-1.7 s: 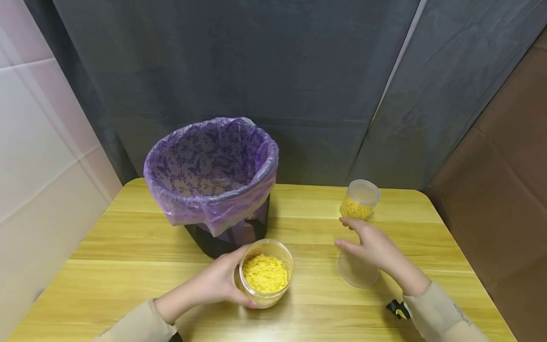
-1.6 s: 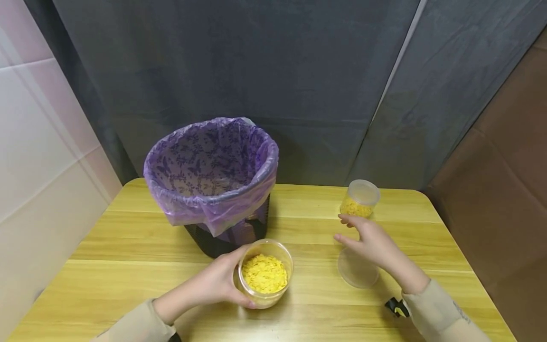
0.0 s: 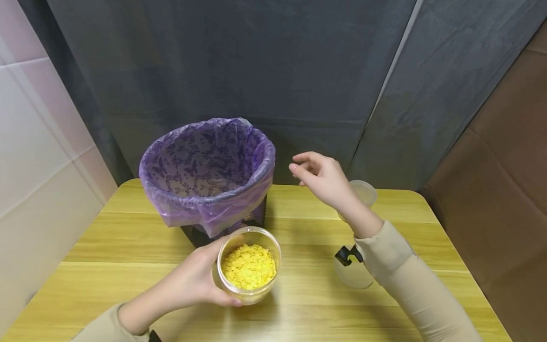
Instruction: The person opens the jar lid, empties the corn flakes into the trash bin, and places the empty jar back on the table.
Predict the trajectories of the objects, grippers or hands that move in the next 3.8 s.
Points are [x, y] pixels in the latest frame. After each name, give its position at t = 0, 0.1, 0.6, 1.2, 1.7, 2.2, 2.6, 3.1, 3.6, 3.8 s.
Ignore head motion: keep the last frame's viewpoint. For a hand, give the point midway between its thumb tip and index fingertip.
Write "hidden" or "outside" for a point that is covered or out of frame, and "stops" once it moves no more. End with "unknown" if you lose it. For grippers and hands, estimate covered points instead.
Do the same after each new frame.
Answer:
clear plastic jar: [248, 266] [247, 266] [240, 264] [230, 262] [219, 258] [207, 252] [199, 249] [190, 241] [179, 229] [172, 225]
left hand: [234, 266] [232, 267] [226, 266] [216, 264] [207, 261] [194, 259] [187, 256] [180, 250] [168, 238] [164, 236]
right hand: [279, 163] [275, 161] [263, 158] [255, 159] stops

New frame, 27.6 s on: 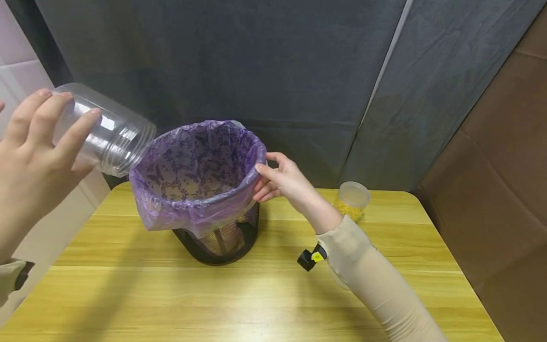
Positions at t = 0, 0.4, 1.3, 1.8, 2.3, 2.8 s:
clear plastic jar: [103, 128] [94, 135] [78, 150] [61, 160] [56, 172] [71, 182]
left hand: [84, 133] [71, 138] [55, 152] [47, 166] [50, 178] [63, 189]

